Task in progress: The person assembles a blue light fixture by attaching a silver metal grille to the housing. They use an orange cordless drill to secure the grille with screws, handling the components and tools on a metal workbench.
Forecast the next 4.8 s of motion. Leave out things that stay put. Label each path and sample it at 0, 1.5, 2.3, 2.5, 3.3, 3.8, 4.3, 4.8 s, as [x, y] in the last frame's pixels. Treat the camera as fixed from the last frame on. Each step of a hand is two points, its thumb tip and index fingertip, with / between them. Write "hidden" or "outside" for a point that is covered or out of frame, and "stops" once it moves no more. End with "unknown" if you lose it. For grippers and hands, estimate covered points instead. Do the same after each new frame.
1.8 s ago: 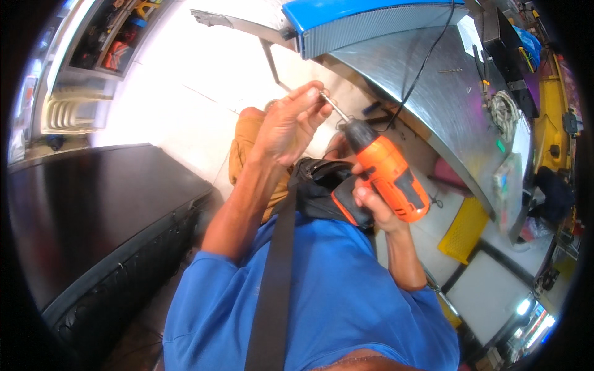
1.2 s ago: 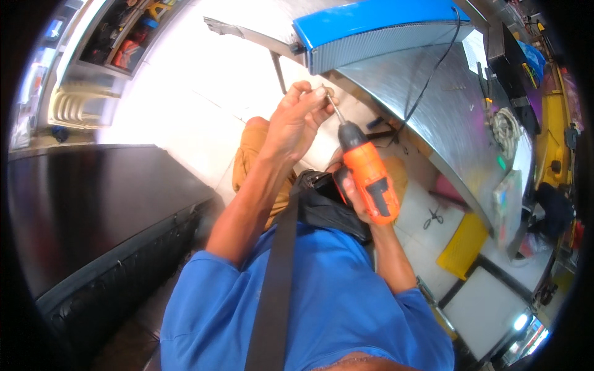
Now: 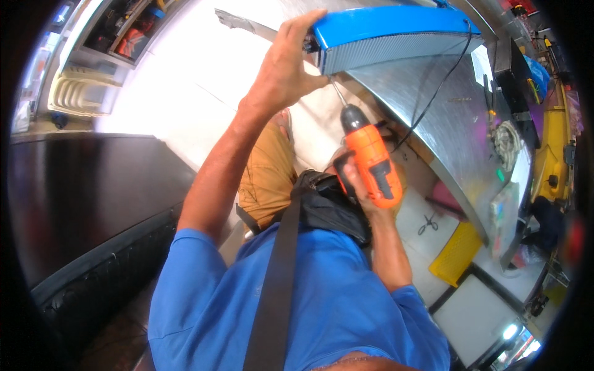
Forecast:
orange cordless drill: [369, 158] [358, 162] [362, 162] [361, 162] [362, 156] [362, 156] [358, 153] [459, 198]
left hand: [331, 76]/[323, 12] [330, 72]/[326, 7] [328, 73]/[323, 8] [330, 73]/[323, 9] [331, 69]/[322, 7] [335, 66]/[323, 7] [335, 59]/[324, 5] [349, 56]/outside
right hand: [347, 165]/[354, 160] [337, 167]/[340, 159] [336, 169]/[340, 160] [337, 169]/[341, 160] [340, 164]/[351, 145] [341, 163]/[347, 147] [342, 159]/[349, 154] [438, 199]/[452, 181]

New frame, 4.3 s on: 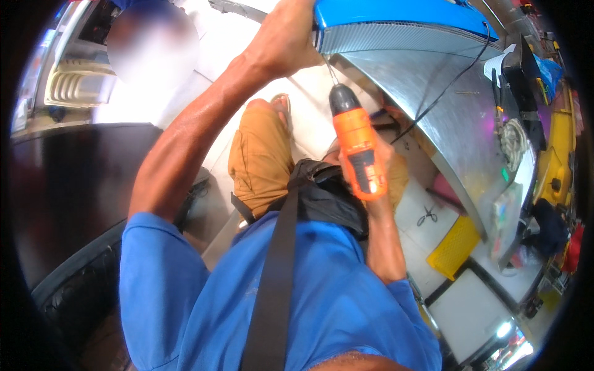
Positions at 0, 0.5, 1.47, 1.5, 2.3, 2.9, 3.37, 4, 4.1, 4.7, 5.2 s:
orange cordless drill: [357, 144] [462, 196] [469, 156] stops
blue housing with ribbed grille: [401, 23] [412, 25] outside outside [205, 174] [193, 130] [231, 137] [220, 121] [219, 116] [219, 114] [217, 107]
left hand: [334, 44]/outside [350, 41]/outside [437, 13]/outside [440, 17]/outside [131, 232]/[107, 99] [170, 120]/[180, 45] [195, 129]/[222, 41] [169, 105]/[187, 26] [173, 99]/[193, 23] [171, 93]/[190, 23] [182, 86]/[204, 11]
right hand: [341, 150]/[348, 144] [440, 198]/[456, 180] [545, 82]/[532, 61] [556, 71]/[537, 48] [181, 196]/[183, 88] [181, 147]/[179, 67] [256, 167]/[271, 90] [490, 131]/[491, 123] [489, 130]/[490, 122] [502, 127]/[502, 123] [489, 132]/[489, 128]

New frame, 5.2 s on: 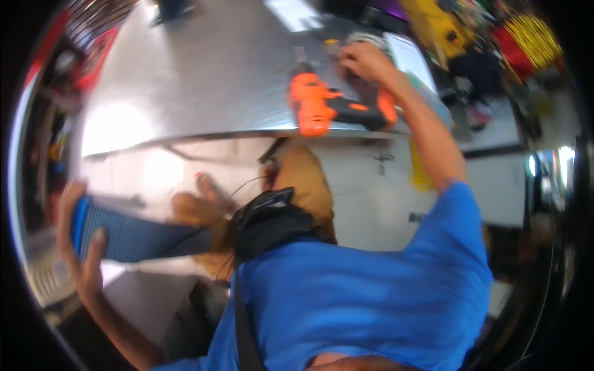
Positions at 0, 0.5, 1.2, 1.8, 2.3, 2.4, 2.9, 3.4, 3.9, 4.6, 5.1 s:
orange cordless drill: [323, 104] [323, 104] [323, 104] [323, 104] [323, 104] [323, 104] [323, 104] [333, 99] [348, 153] [249, 196] [248, 204]
blue housing with ribbed grille: [130, 234] [131, 237] [129, 228] [126, 231] [132, 236] [134, 236] [133, 231] [135, 236] [139, 235] [139, 239] [139, 245]
small metal screw: hidden hidden [146, 166] [90, 193] [102, 184] [104, 184] [109, 174] hidden hidden hidden hidden
left hand: [104, 237]/[83, 184] [117, 227]/[96, 179] [106, 210]/[90, 169] [105, 215]/[89, 179] [111, 215]/[91, 178] [113, 215]/[94, 178] [115, 211]/[98, 173] [116, 219]/[98, 175] [121, 214]/[104, 178] [120, 217]/[102, 179] [120, 221]/[104, 182]
right hand: [347, 64]/[346, 61] [357, 58]/[358, 57] [149, 155]/[139, 151] [99, 197]/[89, 192] [108, 189]/[101, 181] [109, 187]/[103, 179] [115, 177]/[112, 164] [373, 121]/[352, 81] [312, 176]/[312, 139] [237, 201]/[226, 194] [243, 221]/[224, 196]

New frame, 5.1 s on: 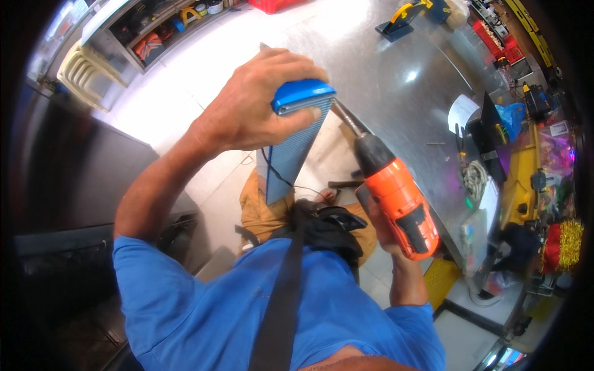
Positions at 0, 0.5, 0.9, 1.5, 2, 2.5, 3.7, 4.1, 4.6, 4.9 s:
orange cordless drill: [396, 198] [398, 202] [393, 200] [412, 203] [386, 106] [380, 94] [380, 94] [380, 94] [380, 94] [369, 93]
blue housing with ribbed grille: [290, 144] [292, 146] [290, 146] [299, 146] [294, 137] [278, 139] [284, 145] [281, 144] [281, 148] [282, 149]
left hand: [304, 115]/[320, 82] [305, 120]/[322, 86] [305, 121]/[321, 86] [313, 115]/[328, 83] [292, 108]/[306, 72] [263, 99]/[280, 62] [292, 104]/[316, 58] [290, 99]/[310, 54] [303, 105]/[313, 60] [328, 106]/[318, 63]
right hand: [369, 206]/[373, 180] [366, 207]/[377, 186] [361, 205]/[375, 185] [384, 204]/[391, 184] [393, 118]/[392, 104] [422, 116]/[425, 106] [304, 100]/[304, 90] [298, 98]/[299, 86] [323, 103]/[327, 83] [388, 110]/[386, 77]

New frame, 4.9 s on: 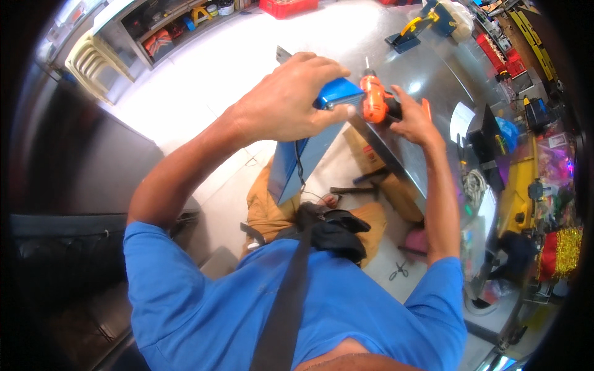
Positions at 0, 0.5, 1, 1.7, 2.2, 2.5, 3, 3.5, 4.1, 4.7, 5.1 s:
orange cordless drill: [381, 102] [444, 191] [406, 211] [414, 210] [417, 212] [416, 212] [412, 215] [417, 216] [416, 216] [414, 215] [409, 216]
blue housing with ribbed grille: [304, 148] [310, 142] [313, 147] [313, 149] [314, 153] [311, 154] [311, 156] [313, 159] stops
left hand: [350, 111]/[341, 71] [350, 106]/[343, 69] [351, 111]/[348, 74] [355, 111]/[354, 75] [350, 115]/[360, 79] [350, 116]/[359, 81] [350, 115]/[361, 82] [351, 118]/[364, 85] stops
right hand: [397, 118]/[396, 88] [410, 187]/[417, 169] [383, 208]/[390, 189] [391, 208]/[398, 190] [393, 214]/[402, 199] [390, 215]/[401, 202] [388, 215]/[399, 200] [395, 219]/[405, 199] [401, 217]/[407, 192] [405, 214]/[412, 188] [404, 214]/[413, 189]

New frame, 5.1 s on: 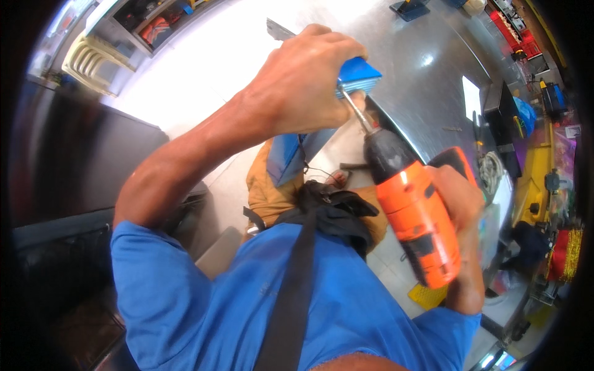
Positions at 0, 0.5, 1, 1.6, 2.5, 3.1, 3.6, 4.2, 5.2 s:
orange cordless drill: [414, 209] [419, 205] [419, 204] [473, 138] [456, 146] stops
blue housing with ribbed grille: [303, 141] [305, 140] [304, 139] [305, 129] [335, 121] [329, 120] [348, 143] [401, 96] [371, 43]
left hand: [348, 92]/[361, 54] [350, 92]/[365, 54] [349, 92]/[364, 55] [329, 102]/[355, 50] [308, 168]/[292, 100] [291, 173]/[294, 115] [307, 191]/[312, 129] [366, 99]/[404, 54] [368, 59]/[394, 22]
right hand: [407, 206]/[419, 176] [411, 201]/[422, 173] [410, 200]/[421, 171] [470, 153]/[480, 132] [340, 167]/[347, 130] [311, 167]/[313, 141] [315, 184]/[323, 138] [474, 157]/[478, 116] [423, 79]/[426, 49]

